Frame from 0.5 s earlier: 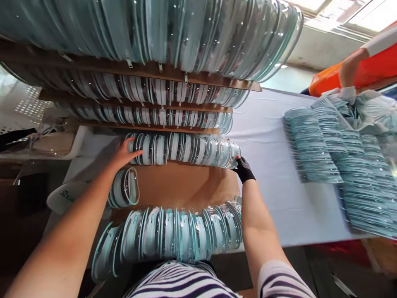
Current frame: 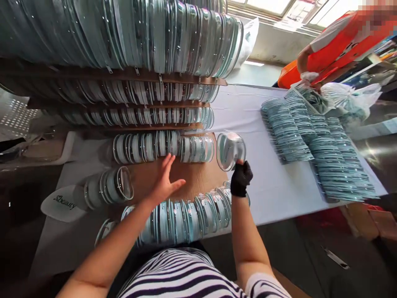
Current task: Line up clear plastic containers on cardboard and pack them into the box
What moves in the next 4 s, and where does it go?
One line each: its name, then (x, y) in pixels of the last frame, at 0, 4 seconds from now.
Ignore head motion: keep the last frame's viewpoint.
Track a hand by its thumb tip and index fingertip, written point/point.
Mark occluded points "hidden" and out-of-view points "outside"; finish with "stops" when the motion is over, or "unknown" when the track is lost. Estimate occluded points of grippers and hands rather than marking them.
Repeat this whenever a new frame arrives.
left hand: (182, 178)/(175, 156) (188, 151)/(187, 152)
right hand: (236, 161)/(232, 160) (226, 146)/(218, 148)

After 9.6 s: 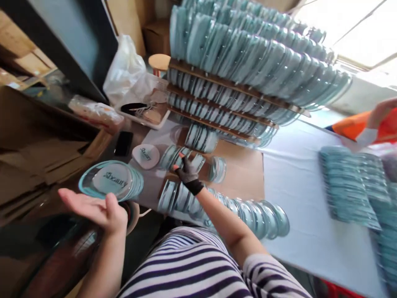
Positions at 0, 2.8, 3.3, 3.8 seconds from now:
stack of clear containers with logo: (113, 181) (103, 180) (107, 181) (107, 181)
left hand: (116, 193)/(77, 186) (92, 193)/(73, 176) (123, 193)/(79, 189) (204, 140)/(198, 130)

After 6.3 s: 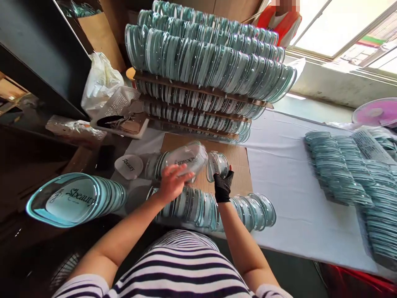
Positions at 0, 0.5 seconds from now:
clear container with logo: (217, 166) (205, 172)
left hand: (180, 177)/(190, 174) (183, 177)/(173, 161)
right hand: (215, 174)/(229, 165) (197, 174)/(205, 163)

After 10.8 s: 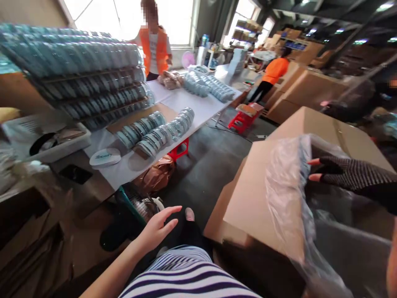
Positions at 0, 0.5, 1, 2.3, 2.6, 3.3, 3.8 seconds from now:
long row of clear teal-rimmed containers: (166, 133) (166, 133) (166, 133) (177, 128) (177, 133) (172, 127) (171, 128)
left hand: (176, 219)/(182, 208) (175, 175)/(172, 170) (162, 156)/(156, 155) (155, 149)/(138, 151) (154, 148)/(138, 145) (146, 139)/(135, 141) (138, 144)/(137, 148)

